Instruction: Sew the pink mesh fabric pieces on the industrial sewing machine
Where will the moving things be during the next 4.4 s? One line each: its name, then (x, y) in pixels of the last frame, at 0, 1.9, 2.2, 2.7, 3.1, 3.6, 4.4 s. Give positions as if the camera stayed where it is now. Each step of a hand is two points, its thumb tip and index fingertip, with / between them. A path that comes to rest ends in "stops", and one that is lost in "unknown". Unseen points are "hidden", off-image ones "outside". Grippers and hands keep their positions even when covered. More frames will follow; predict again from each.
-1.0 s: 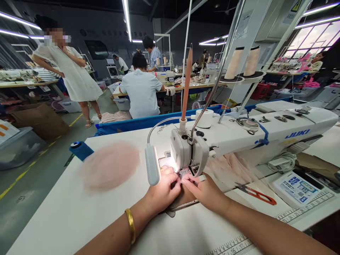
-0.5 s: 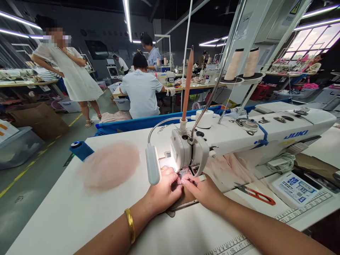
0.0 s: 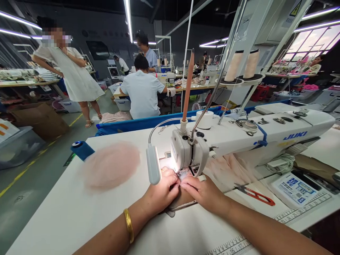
sheer pink mesh piece: (180, 181) (171, 196) (161, 222) outside (172, 230) (175, 226) (175, 234)
right hand: (186, 183)/(187, 192) (214, 189)/(213, 194) (218, 168)/(208, 161) outside/(175, 205) (186, 207)/(185, 196) (184, 207)/(183, 213) (188, 222)/(186, 227)

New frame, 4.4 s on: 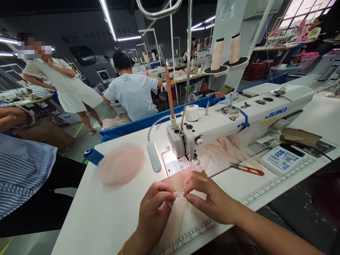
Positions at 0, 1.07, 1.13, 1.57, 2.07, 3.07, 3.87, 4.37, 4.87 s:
sheer pink mesh piece: (178, 207) (186, 200) (185, 201) (186, 194) (181, 205) (181, 205) (181, 209) (182, 207) (182, 217)
left hand: (172, 197)/(177, 200) (185, 212)/(185, 216) (177, 210)/(175, 213) (106, 182)/(98, 183) (170, 197)/(165, 195) (174, 184)/(177, 188) (176, 186)/(182, 193) (175, 185)/(177, 192) (184, 198)/(183, 205)

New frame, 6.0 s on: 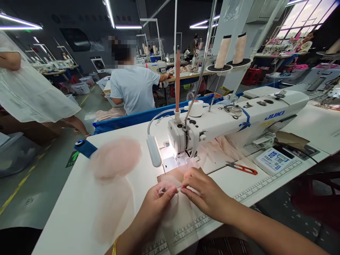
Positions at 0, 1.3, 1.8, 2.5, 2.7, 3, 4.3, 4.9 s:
sheer pink mesh piece: (178, 209) (177, 212) (178, 211) (180, 206) (180, 206) (175, 206) (176, 202) (176, 200)
left hand: (178, 186)/(177, 197) (181, 193)/(174, 199) (181, 194)/(174, 201) (175, 185)/(174, 194) (177, 188)/(174, 194) (175, 187)/(170, 191) (172, 193)/(172, 200) (170, 193)/(172, 200)
right hand: (183, 189)/(184, 193) (188, 191)/(188, 196) (190, 181)/(187, 178) (180, 184)/(183, 187) (181, 182)/(183, 185) (187, 197)/(183, 201) (187, 192)/(185, 197) (186, 187)/(186, 194)

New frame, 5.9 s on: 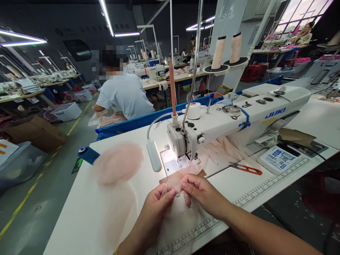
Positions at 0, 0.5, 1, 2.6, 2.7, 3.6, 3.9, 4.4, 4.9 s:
orange thread snips: (246, 169) (246, 169) (246, 169) (251, 167) (249, 170) (183, 191) (183, 190) (184, 185) (183, 188)
left hand: (177, 188)/(175, 199) (174, 185)/(176, 196) (177, 187)/(176, 197) (173, 183)/(175, 193) (174, 183)/(174, 193) (171, 184)/(172, 192) (171, 185)/(172, 192) (171, 184)/(174, 190) (175, 185)/(175, 189)
right hand: (180, 183)/(182, 193) (180, 189)/(182, 183) (182, 185)/(184, 182) (253, 171)/(248, 169) (249, 175)/(243, 170) (183, 196)/(175, 183) (183, 195)/(175, 183) (184, 195)/(171, 184) (181, 191)/(173, 187)

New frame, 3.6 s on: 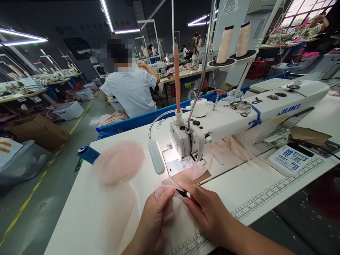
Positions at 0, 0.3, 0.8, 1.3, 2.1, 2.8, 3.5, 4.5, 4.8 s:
orange thread snips: (188, 196) (188, 195) (190, 189) (189, 192) (191, 196) (191, 196) (190, 196) (193, 192) (194, 193)
left hand: (175, 187)/(176, 195) (175, 188)/(176, 195) (175, 187)/(177, 193) (179, 189)/(179, 192) (179, 187)/(180, 193) (178, 188)/(180, 194) (177, 188)/(180, 194) (178, 188)/(176, 193) (180, 193)/(176, 180)
right hand: (187, 200)/(179, 186) (188, 199)/(179, 185) (188, 199)/(175, 187) (186, 194)/(177, 189) (187, 199)/(178, 188) (188, 200)/(178, 187) (187, 201)/(177, 188) (182, 194)/(191, 200) (182, 197)/(192, 203)

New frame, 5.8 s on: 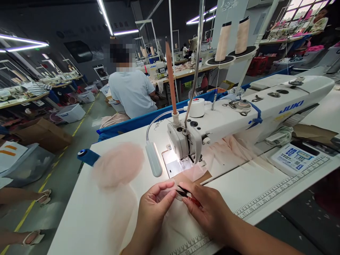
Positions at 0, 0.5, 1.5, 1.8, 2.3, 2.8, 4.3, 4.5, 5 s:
sheer pink mesh piece: (175, 212) (175, 213) (175, 213) (175, 213) (175, 214) (177, 215) (180, 217) (183, 223) (180, 222)
orange thread snips: (190, 197) (190, 197) (189, 197) (189, 197) (188, 196) (189, 197) (222, 182) (207, 190) (201, 193)
left hand: (177, 189)/(173, 184) (177, 189)/(173, 184) (176, 190)/(173, 185) (176, 190)/(172, 184) (177, 190)/(175, 188) (179, 192)/(178, 198) (183, 202)/(176, 196) (190, 210)/(180, 206) (176, 194)/(174, 206)
right hand: (186, 199)/(180, 188) (186, 198)/(180, 187) (186, 199)/(181, 188) (186, 199)/(180, 187) (187, 197)/(179, 188) (187, 198)/(181, 188) (214, 180)/(214, 186) (198, 194)/(194, 193) (187, 208)/(195, 204)

